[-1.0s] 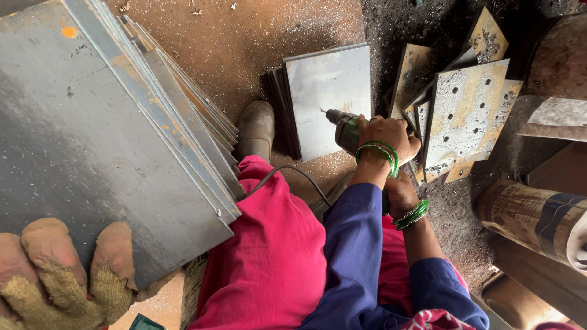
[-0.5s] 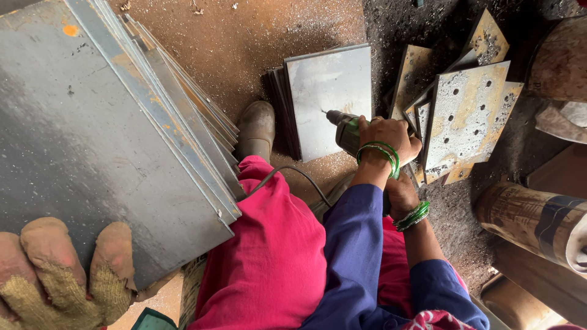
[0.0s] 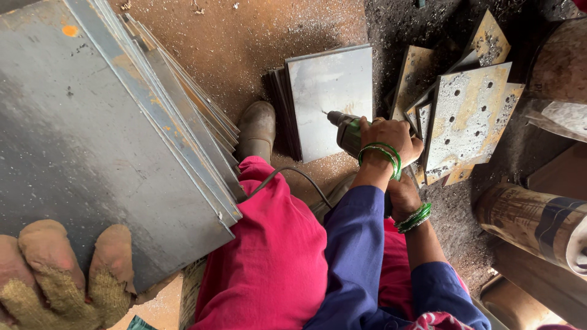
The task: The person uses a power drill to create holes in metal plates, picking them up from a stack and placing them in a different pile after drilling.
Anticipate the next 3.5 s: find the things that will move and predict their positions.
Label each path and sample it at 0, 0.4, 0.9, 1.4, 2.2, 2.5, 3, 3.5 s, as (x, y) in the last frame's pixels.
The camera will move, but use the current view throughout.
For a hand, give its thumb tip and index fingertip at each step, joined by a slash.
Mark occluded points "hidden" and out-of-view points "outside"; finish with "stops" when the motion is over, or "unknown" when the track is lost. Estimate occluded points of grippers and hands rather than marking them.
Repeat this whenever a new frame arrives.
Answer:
green power drill: (353, 137) (352, 136) (350, 134) (368, 151) (347, 148) (345, 148) stops
left hand: (415, 140)/(402, 135) (414, 138)/(402, 135) (416, 141)/(401, 135) (393, 132)/(377, 125) (363, 125)/(362, 127) (355, 124)/(356, 126) (351, 121)/(352, 123) (349, 120)/(348, 122)
right hand: (378, 178)/(374, 169) (379, 177)/(373, 171) (377, 175)/(373, 172) (351, 166)/(352, 162) (333, 171)/(349, 157) stops

